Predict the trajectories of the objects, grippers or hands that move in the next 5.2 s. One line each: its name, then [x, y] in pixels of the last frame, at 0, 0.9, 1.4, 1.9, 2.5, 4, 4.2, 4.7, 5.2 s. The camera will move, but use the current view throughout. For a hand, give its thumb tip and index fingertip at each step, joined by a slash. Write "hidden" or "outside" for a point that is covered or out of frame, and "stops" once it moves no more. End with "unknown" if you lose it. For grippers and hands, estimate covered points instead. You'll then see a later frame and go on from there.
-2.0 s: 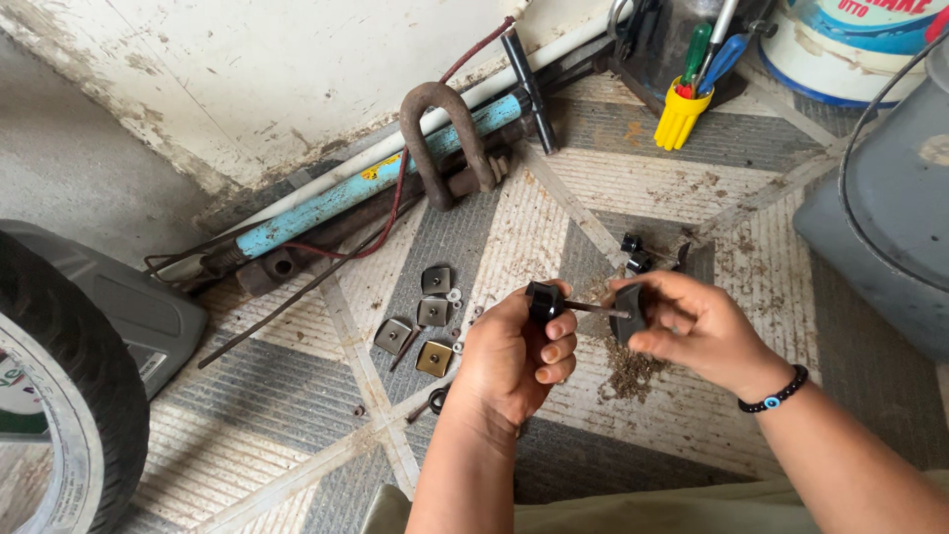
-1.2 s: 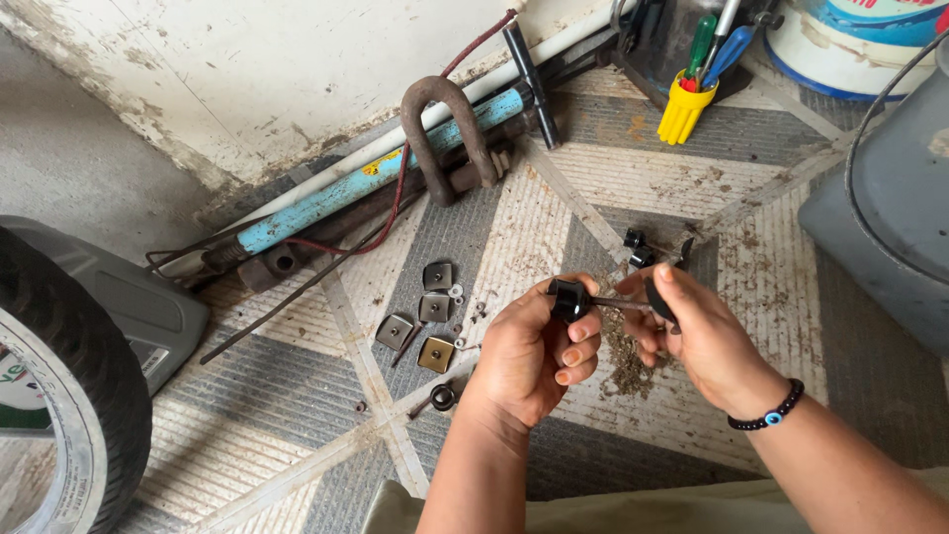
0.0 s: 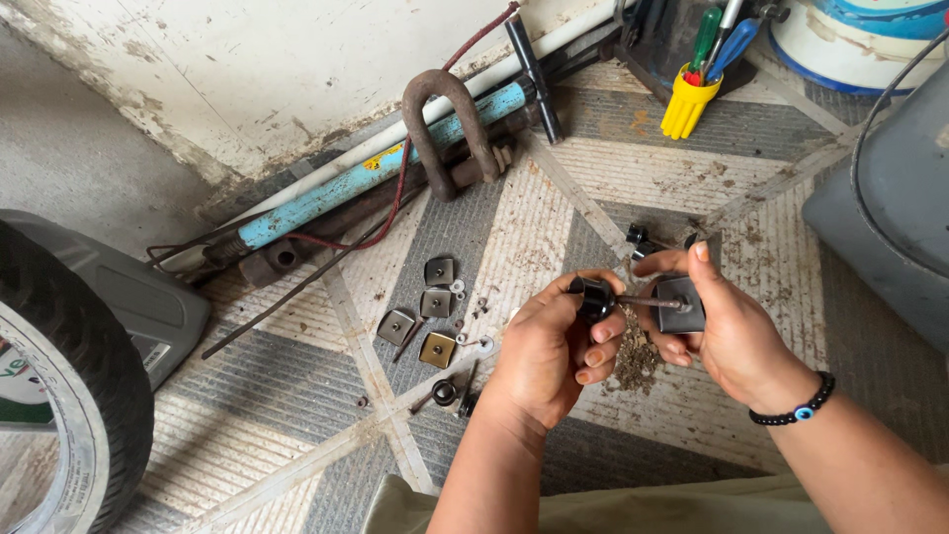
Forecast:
bolt with black cap and square metal plate: [638, 301] [630, 290] [635, 294] [634, 293] [641, 301] [619, 286] stops
left hand: [581, 300]/[614, 286] [568, 298]/[602, 283] [570, 306]/[601, 285] [570, 300]/[596, 286] [575, 304]/[603, 292] [557, 292]/[580, 278] [558, 291]/[583, 280] stops
right hand: [706, 245]/[639, 283] [708, 291]/[662, 291] [708, 252]/[654, 286] [714, 246]/[655, 250] [709, 300]/[664, 291] [721, 264]/[678, 287] [690, 281]/[660, 285] [752, 255]/[668, 242] [714, 280]/[670, 246]

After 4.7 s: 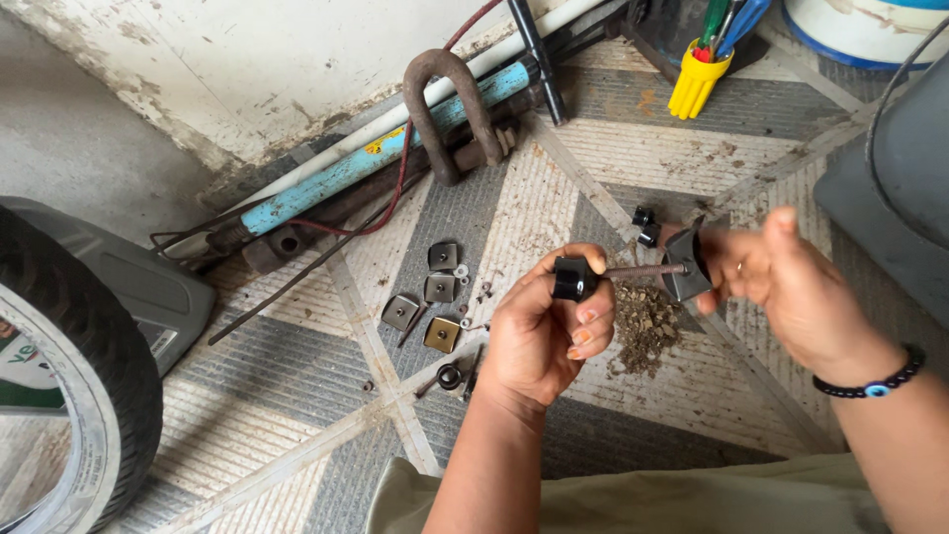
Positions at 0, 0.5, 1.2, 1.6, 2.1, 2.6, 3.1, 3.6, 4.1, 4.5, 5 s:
bolt with black cap and square metal plate: [629, 271] [629, 268] [630, 270] [622, 268] [646, 273] [707, 232] [739, 259] [743, 274] [725, 283] stops
left hand: [566, 277]/[592, 263] [564, 278]/[592, 262] [565, 276]/[590, 263] [560, 274]/[585, 262] [589, 287]/[615, 267] [559, 250]/[603, 233] [528, 254]/[565, 247] [309, 243]/[414, 225] [327, 258]/[394, 251] [328, 256]/[376, 241] [315, 254]/[361, 236]
right hand: [764, 237]/[676, 225] [723, 264]/[677, 229] [717, 272]/[684, 253] [722, 268]/[686, 252] [721, 244]/[691, 285] [772, 224]/[728, 241] [779, 262]/[769, 270] [768, 272]/[772, 286] [565, 341]/[562, 319] [474, 408]/[470, 382] [492, 452]/[473, 434]

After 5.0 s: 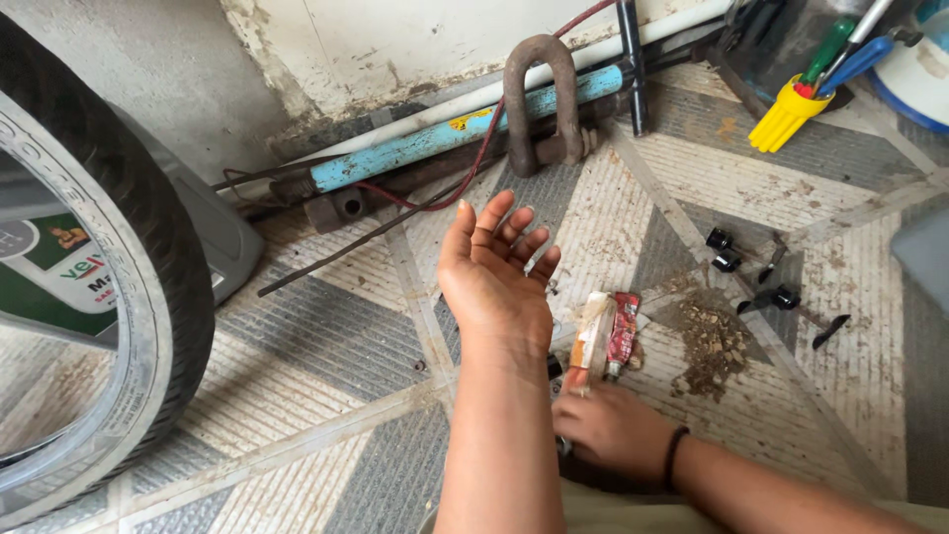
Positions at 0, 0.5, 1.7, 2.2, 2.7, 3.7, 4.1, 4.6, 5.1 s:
round black cap: [564, 445] [563, 338] [499, 239] [492, 243] [499, 233] [514, 267] [516, 262] hidden hidden
bolt with silver washer: [546, 320] [546, 320] [546, 320] [546, 320] [546, 320] [555, 336] [559, 343] [607, 306] [662, 264]
white and orange glue tube: [589, 341] [589, 341] [589, 341] [608, 356] [634, 338] stops
small red glue tube: [621, 331] [621, 331] [621, 331] [663, 321] [662, 335] stops
left hand: [461, 210]/[507, 199] [560, 234]/[553, 243] [487, 222]/[487, 212] [474, 222]/[478, 222] [482, 222]/[497, 220] [505, 219]/[518, 223] [506, 223]/[520, 224] [675, 272]/[656, 270] [644, 257]/[633, 258]
right hand: [571, 448]/[552, 427] [571, 332]/[564, 330] [538, 339]/[538, 337] [594, 315]/[593, 310] [553, 334]/[561, 312] [529, 370]/[532, 368] [543, 340]/[555, 340] [663, 305]/[667, 284] [689, 276]/[677, 257]

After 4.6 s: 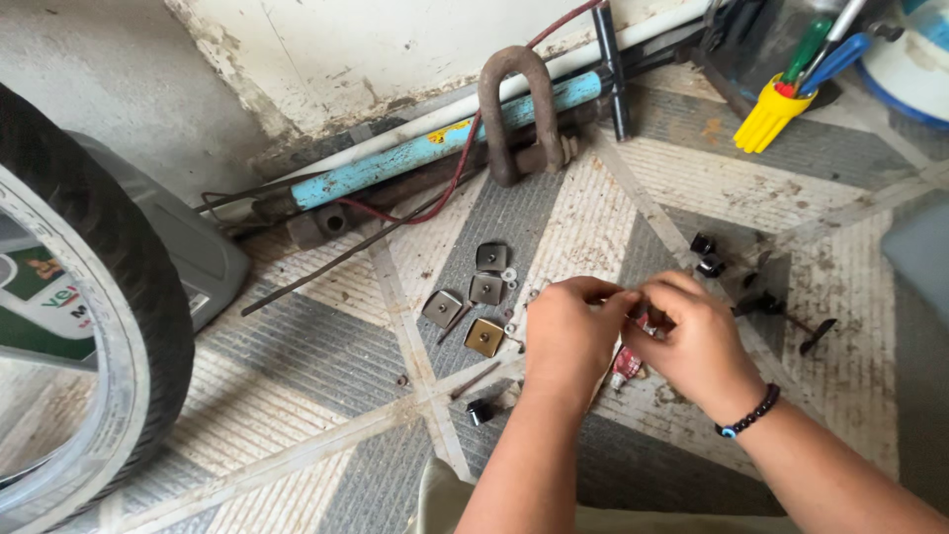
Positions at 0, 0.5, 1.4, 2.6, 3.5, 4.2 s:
round black cap: hidden hidden hidden [590, 300] [602, 319] [626, 327]
bolt with silver washer: [576, 324] [628, 280] hidden [629, 299] [603, 306] [627, 315]
left hand: [632, 293]/[617, 290] [602, 278]/[593, 278] [636, 293]/[617, 291] [581, 287]/[590, 286] [589, 292]/[606, 291] [620, 308]/[634, 299]
right hand: [627, 323]/[630, 302] [657, 291]/[646, 272] [634, 303]/[622, 293] [651, 302]/[632, 292] [625, 311]/[615, 296] [644, 311]/[629, 305]

